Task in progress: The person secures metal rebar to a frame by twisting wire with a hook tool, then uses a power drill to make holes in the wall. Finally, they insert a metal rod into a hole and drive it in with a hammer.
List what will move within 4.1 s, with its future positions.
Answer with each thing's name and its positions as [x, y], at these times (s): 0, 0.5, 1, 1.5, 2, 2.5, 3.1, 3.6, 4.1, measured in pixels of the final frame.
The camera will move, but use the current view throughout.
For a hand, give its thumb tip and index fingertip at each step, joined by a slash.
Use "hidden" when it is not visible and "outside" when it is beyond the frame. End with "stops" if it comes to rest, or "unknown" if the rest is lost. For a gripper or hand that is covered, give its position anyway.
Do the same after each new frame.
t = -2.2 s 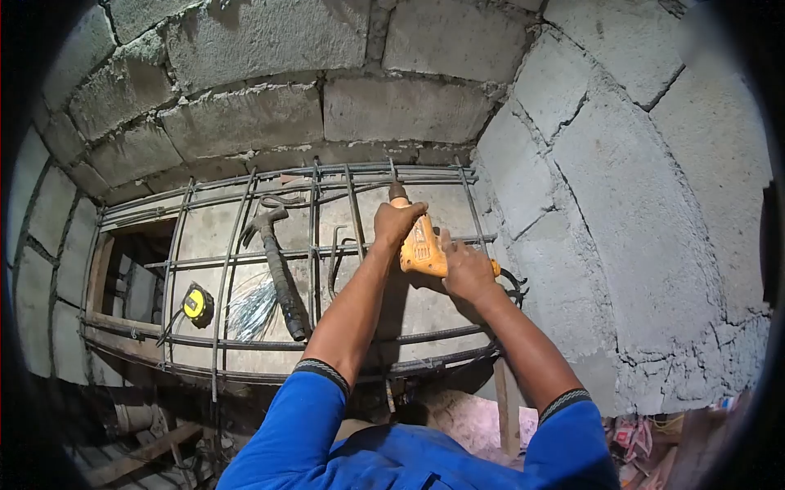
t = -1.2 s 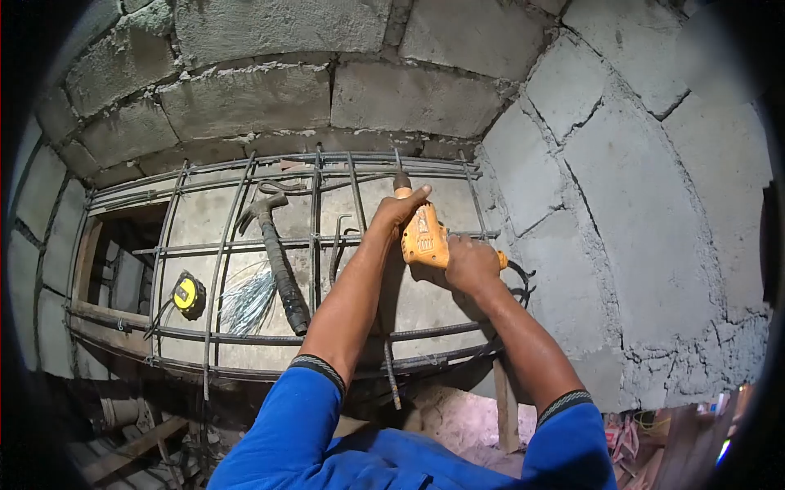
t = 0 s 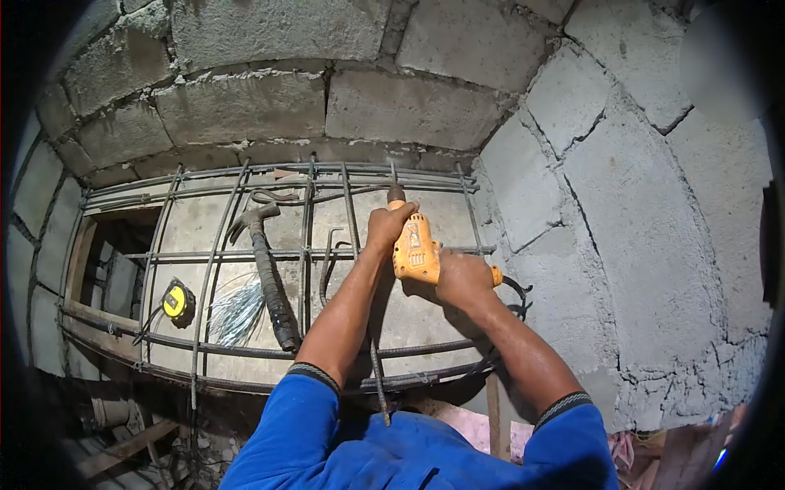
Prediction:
orange power drill: [415, 249] [416, 247] [417, 248] [417, 246] [418, 237] [417, 239] [413, 231] [410, 226] [412, 225]
left hand: [414, 205]/[408, 218] [415, 205]/[409, 220] [416, 204]/[409, 218] [416, 202]/[410, 216] [416, 194]/[409, 208] [414, 195]/[410, 208] [414, 196]/[412, 204] [414, 191]/[412, 199] [414, 189]/[412, 197]
right hand: [446, 276]/[449, 264] [449, 273]/[452, 262] [449, 272]/[451, 260] [448, 274]/[451, 260] [449, 263]/[450, 249] [448, 266]/[450, 248] [444, 256]/[445, 242] [438, 251]/[442, 237] [442, 249]/[445, 234]

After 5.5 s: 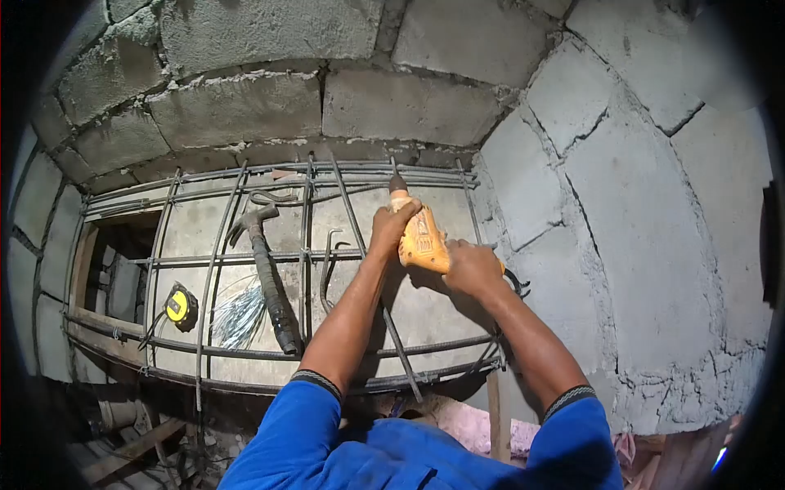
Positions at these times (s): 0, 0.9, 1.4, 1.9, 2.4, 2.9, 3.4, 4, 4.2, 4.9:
orange power drill: [422, 240] [425, 245] [340, 351] [120, 356] [136, 312] [137, 307] [146, 306] [157, 311] stops
short steel rebar rod: [365, 257] [365, 257] [365, 257] [365, 257] [351, 283] [393, 279] [416, 276] [417, 267] stops
left hand: [416, 202]/[414, 210] [419, 204]/[421, 216] [330, 289]/[308, 265] [119, 295]/[127, 283] [142, 273]/[151, 264] [147, 270]/[156, 264] [155, 273]/[160, 263] [162, 274]/[156, 259] [163, 271]/[149, 253] [156, 273]/[154, 262]
right hand: [451, 268]/[451, 250] [461, 280]/[462, 257] [403, 428]/[400, 351] outside [326, 311]/[343, 308] [371, 313]/[377, 317] [409, 304]/[412, 307] [416, 273]/[405, 280] [406, 274]/[415, 279] [408, 274]/[419, 276]

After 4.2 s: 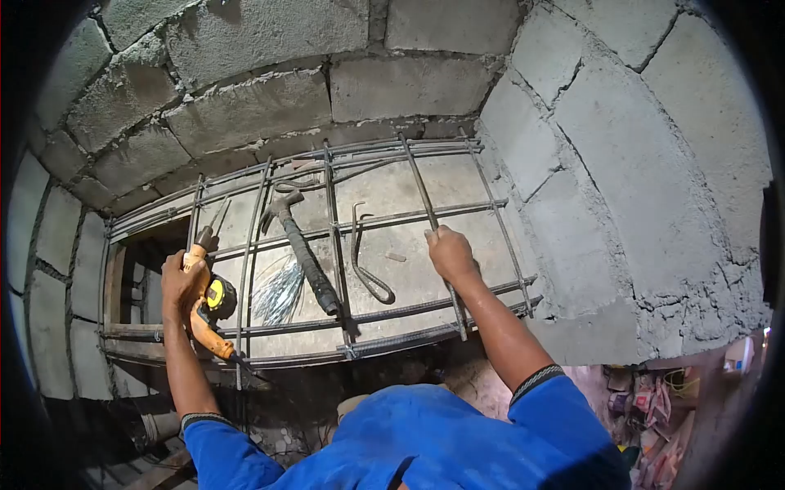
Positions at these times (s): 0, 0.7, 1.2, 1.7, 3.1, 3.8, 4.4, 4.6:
short steel rebar rod: [437, 230] [435, 231] [439, 233] [451, 245] [413, 377] [362, 336] [230, 339] [264, 341]
left hand: [201, 264]/[185, 251] [195, 267]/[190, 258] [187, 279]/[184, 268] [174, 281]/[168, 272] [444, 419]/[447, 413] [463, 455]/[459, 421] [267, 448]/[277, 443] [287, 450]/[297, 447]
right hand: [428, 231]/[436, 237] [429, 231]/[440, 234] [434, 256]/[445, 244] [455, 278]/[456, 270] [496, 452]/[493, 442] [464, 438]/[460, 434] [366, 348]/[367, 333] [308, 292]/[316, 280]

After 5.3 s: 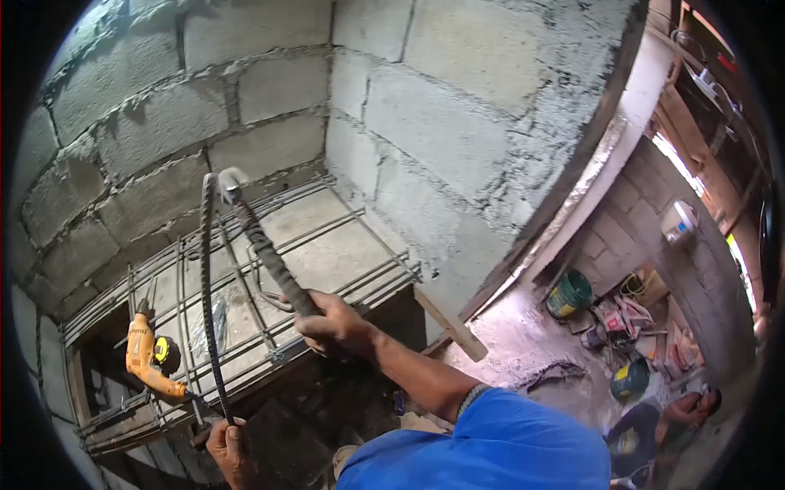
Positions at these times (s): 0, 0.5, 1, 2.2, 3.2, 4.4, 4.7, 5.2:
short steel rebar rod: [207, 306] [464, 221] [437, 294] [452, 265] [445, 260] [296, 287] [307, 271] [309, 255]
claw hammer with wrapped handle: [270, 255] [551, 283] [586, 297] [481, 64] [479, 104] [379, 258] [366, 260] [360, 263]
left hand: [233, 424]/[242, 425] [367, 354]/[351, 345] [396, 402]/[394, 402] [426, 316]/[429, 334] [422, 316]/[426, 322] [295, 282]/[315, 294] [299, 256]/[321, 266] [300, 241]/[322, 253]
right hand: [300, 325]/[285, 303] [569, 317]/[535, 305] [601, 319]/[575, 316] [452, 163]/[462, 162] [483, 144]/[528, 136] [379, 273]/[385, 278] [373, 271]/[379, 259] [375, 272]/[375, 257]

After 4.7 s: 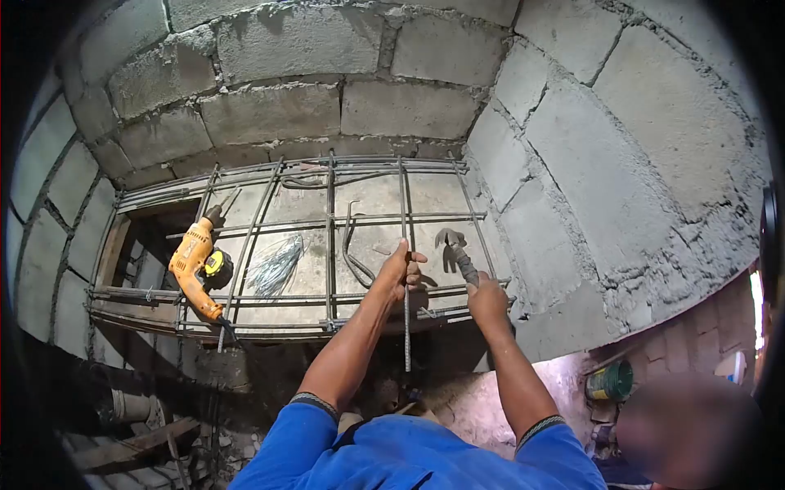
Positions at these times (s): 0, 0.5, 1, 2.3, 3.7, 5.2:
short steel rebar rod: [405, 257] [415, 239] stops
claw hammer with wrapped handle: [466, 269] [462, 268] [463, 272] [476, 374] [425, 395] [434, 383]
left hand: [403, 238]/[422, 260] [411, 222]/[427, 244] [413, 220]/[415, 236] [422, 219]/[410, 222] [423, 215]/[408, 224] [422, 236]/[410, 236]
right hand: [470, 288]/[481, 278] [471, 290]/[479, 274] [475, 298]/[482, 286] [463, 378]/[458, 384] [417, 387]/[421, 384] [446, 366]/[438, 367]

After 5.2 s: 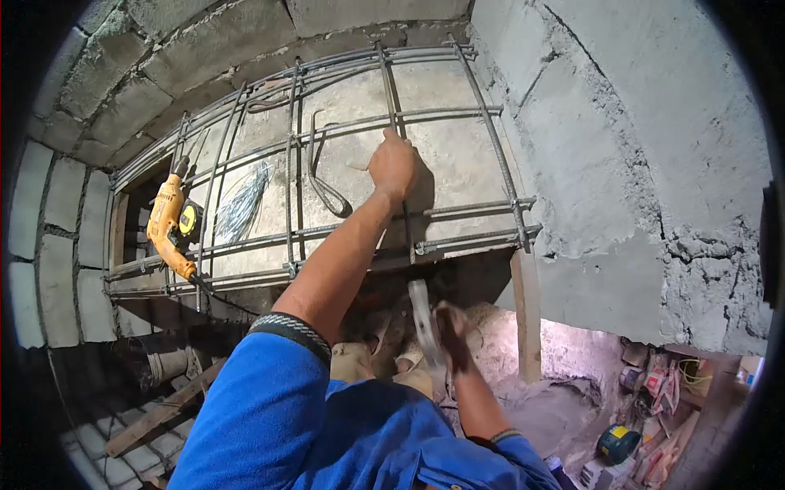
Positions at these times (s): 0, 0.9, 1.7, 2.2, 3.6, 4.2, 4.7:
short steel rebar rod: [399, 149] [395, 144] [390, 144] [377, 133] stops
claw hammer with wrapped handle: [432, 331] [445, 318] [457, 191] [403, 185] hidden [375, 168] [375, 168]
thin piece of tie wire: hidden hidden hidden hidden [324, 132] [343, 153] [404, 192]
left hand: [408, 142]/[392, 144] [408, 139]/[394, 140] [395, 129]/[386, 136] [257, 185]/[243, 168] [320, 109]/[332, 98] [345, 140]/[357, 135] [387, 161]/[401, 160]
right hand: [448, 310]/[439, 310] [441, 317]/[440, 319] [477, 205]/[488, 183] [418, 146]/[431, 138] [317, 95]/[335, 99] [360, 168]/[354, 187] [417, 197]/[418, 214]

